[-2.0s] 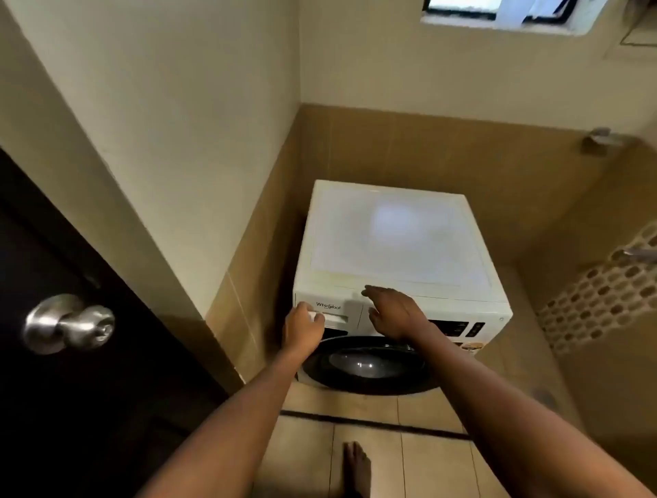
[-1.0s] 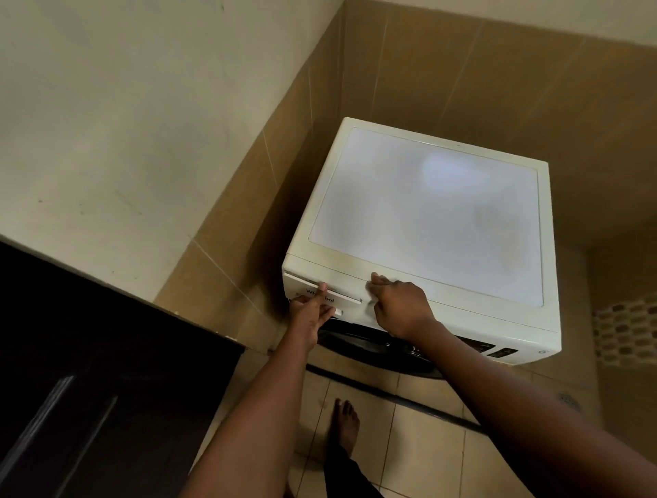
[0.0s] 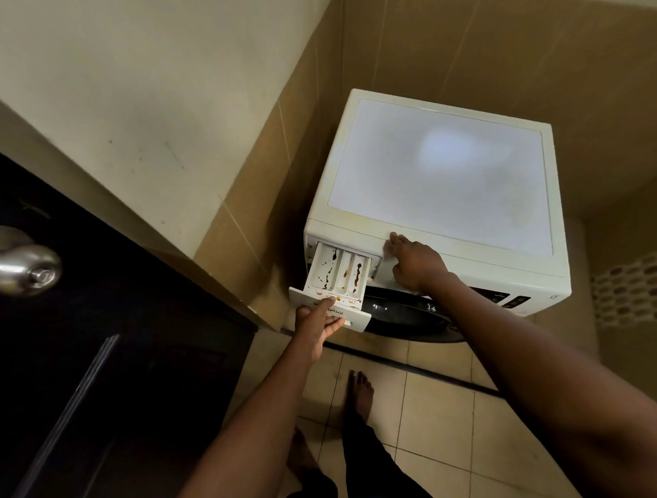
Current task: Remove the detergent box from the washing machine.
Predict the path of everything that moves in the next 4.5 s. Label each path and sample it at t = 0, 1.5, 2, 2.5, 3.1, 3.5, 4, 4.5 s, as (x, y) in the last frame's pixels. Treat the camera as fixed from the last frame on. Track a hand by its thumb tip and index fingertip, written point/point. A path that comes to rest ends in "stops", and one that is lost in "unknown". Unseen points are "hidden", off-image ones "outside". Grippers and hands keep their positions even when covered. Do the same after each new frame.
white detergent drawer: (335, 281) (335, 283) (335, 283) (330, 290) (313, 325) (313, 350) (420, 384) outside
left hand: (336, 303)/(327, 304) (333, 307)/(325, 302) (333, 308)/(324, 302) (328, 322)/(321, 315) (296, 369)/(290, 361) (272, 378)/(271, 371) (363, 364)/(365, 359) outside
right hand: (403, 267)/(390, 240) (361, 253)/(356, 271) (359, 257)/(355, 272) (358, 265)/(353, 284) (343, 309)/(337, 321) (386, 330)/(375, 337) (516, 404)/(486, 416) outside

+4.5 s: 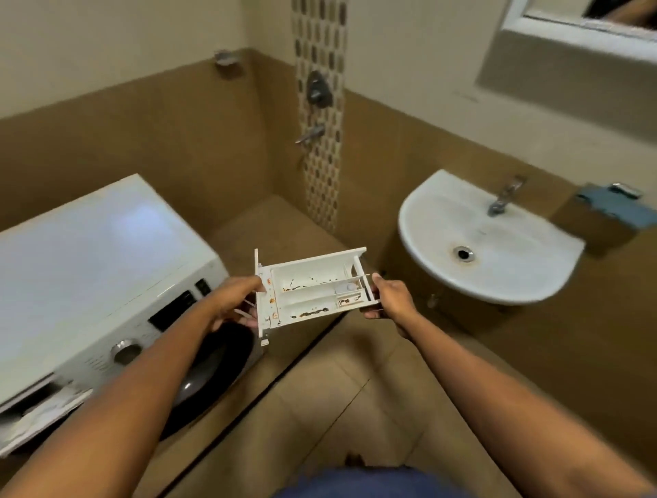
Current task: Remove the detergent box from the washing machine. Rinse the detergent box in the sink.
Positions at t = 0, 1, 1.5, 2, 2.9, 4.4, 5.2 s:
white detergent drawer: (312, 292) (483, 231) (479, 239) (478, 245) stops
left hand: (263, 288)/(269, 293) (455, 200)/(454, 206) (457, 212)/(454, 217) (463, 219)/(460, 221) (461, 193)/(463, 190) (515, 185)/(529, 178) (520, 186)/(531, 177)
right hand: (375, 274)/(365, 291) (539, 248)/(517, 257) (528, 247)/(514, 263) (524, 252)/(515, 266) (524, 242)/(517, 244) (489, 220)/(488, 219) (489, 223)/(492, 216)

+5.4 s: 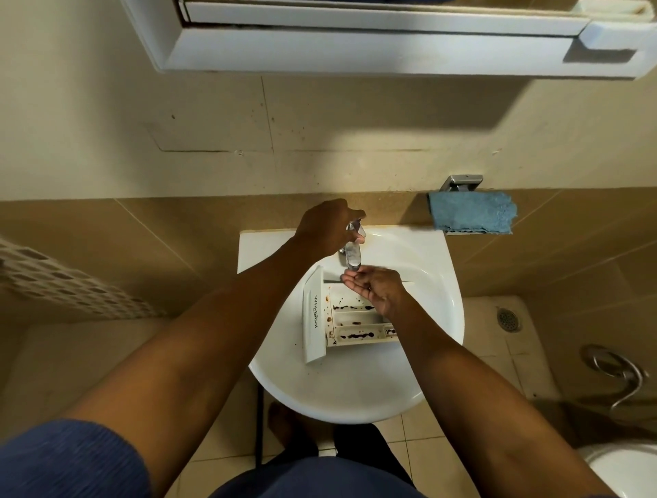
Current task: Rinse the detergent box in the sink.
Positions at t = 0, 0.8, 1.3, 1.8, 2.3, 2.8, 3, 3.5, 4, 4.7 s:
left hand: (362, 234)/(363, 209) (354, 240)/(353, 202) (327, 302)/(311, 296) (328, 317)/(311, 293) (331, 315)/(312, 293) (326, 317)/(316, 294) (322, 316)/(316, 295) stops
right hand: (356, 288)/(353, 274) (353, 278)/(353, 268) (348, 275)/(350, 265) (335, 304)/(326, 291) (347, 318)/(327, 315) (345, 311)/(328, 306) (340, 314)/(325, 303) (346, 326)/(333, 320) (335, 309)/(327, 308) (330, 308)/(331, 313)

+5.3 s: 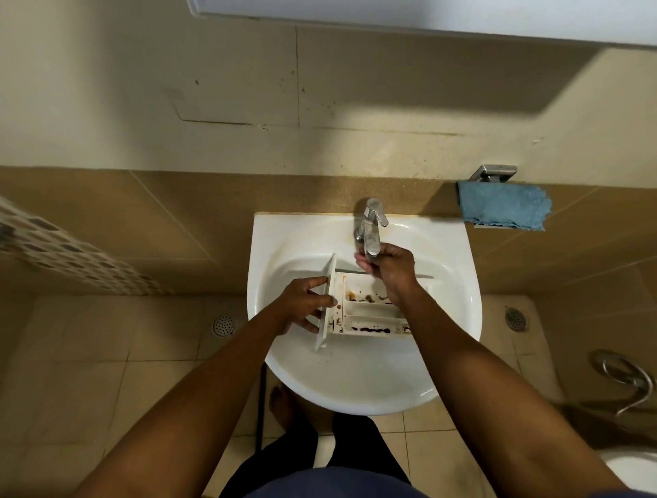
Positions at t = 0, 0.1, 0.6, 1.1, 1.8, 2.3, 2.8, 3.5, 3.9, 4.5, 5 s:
right hand: (364, 259)/(363, 252) (363, 257)/(360, 250) (352, 289)/(343, 279) (360, 324)/(339, 304) (358, 321)/(336, 294) (354, 308)/(338, 287) (351, 298)/(341, 283) (361, 331)/(344, 310) (361, 260)/(358, 254) (372, 265)/(364, 258) (352, 309)/(345, 309)

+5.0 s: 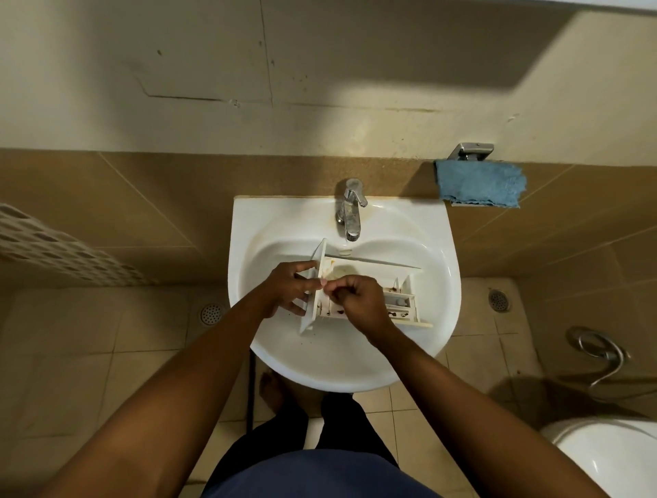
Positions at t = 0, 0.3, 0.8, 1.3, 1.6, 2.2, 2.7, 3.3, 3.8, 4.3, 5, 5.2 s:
right hand: (334, 289)/(327, 289) (340, 306)/(330, 299) (339, 326)/(328, 296) (335, 343)/(326, 318) (338, 334)/(326, 310) (345, 234)/(335, 232) (335, 294)/(326, 289) (341, 331)/(325, 304) (339, 324)/(327, 296) (337, 341)/(327, 316) (352, 235)/(337, 232) (344, 254)/(334, 251)

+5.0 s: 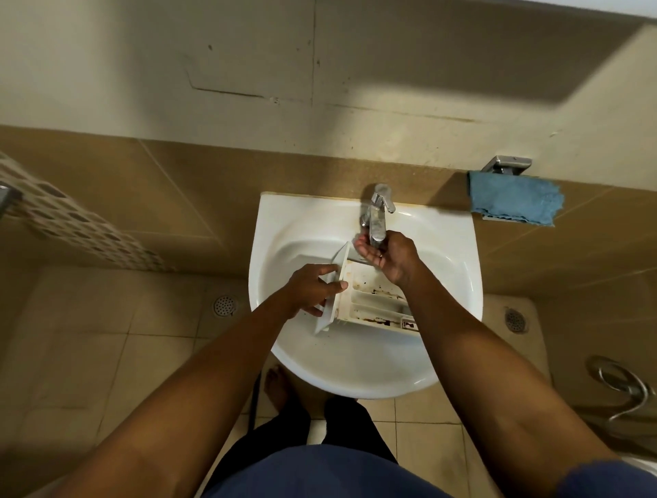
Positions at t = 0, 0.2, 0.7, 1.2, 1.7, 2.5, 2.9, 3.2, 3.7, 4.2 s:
right hand: (376, 241)/(361, 236) (366, 259)/(356, 255) (359, 264)/(353, 255) (364, 277)/(351, 267) (373, 249)/(372, 245) (358, 302)/(347, 270) (364, 305)/(350, 279) (376, 252)/(370, 246) (357, 277)/(345, 267) (364, 322)/(347, 291)

